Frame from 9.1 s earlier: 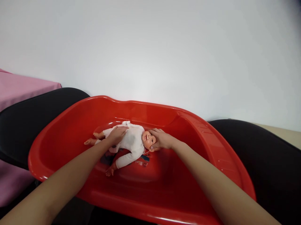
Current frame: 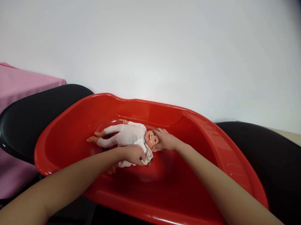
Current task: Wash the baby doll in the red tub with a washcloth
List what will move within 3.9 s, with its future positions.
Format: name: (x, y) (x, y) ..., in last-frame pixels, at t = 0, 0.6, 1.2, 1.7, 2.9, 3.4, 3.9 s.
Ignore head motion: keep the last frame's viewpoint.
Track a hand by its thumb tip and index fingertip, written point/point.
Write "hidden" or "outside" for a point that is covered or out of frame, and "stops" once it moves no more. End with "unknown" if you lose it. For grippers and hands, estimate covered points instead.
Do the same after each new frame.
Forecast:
white patterned washcloth: hidden (143, 153) (141, 166) (126, 167) (114, 163) (132, 156) (150, 149)
right hand: (154, 149)/(151, 133) (154, 148)/(151, 133) (154, 148)/(151, 133) (154, 148)/(152, 133) (153, 149)/(149, 130) (149, 142)/(147, 124) (149, 138)/(146, 136)

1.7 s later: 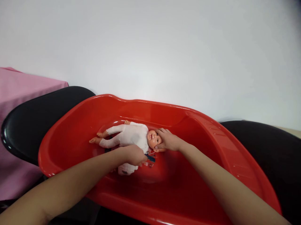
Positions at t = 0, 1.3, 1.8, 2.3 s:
white patterned washcloth: (127, 168) (115, 164) (134, 157) (152, 150)
left hand: (141, 166)/(141, 164) (135, 154)/(131, 152) unknown
right hand: (156, 148)/(153, 134) (155, 150)/(151, 131) (150, 142)/(149, 125) (151, 138)/(148, 136)

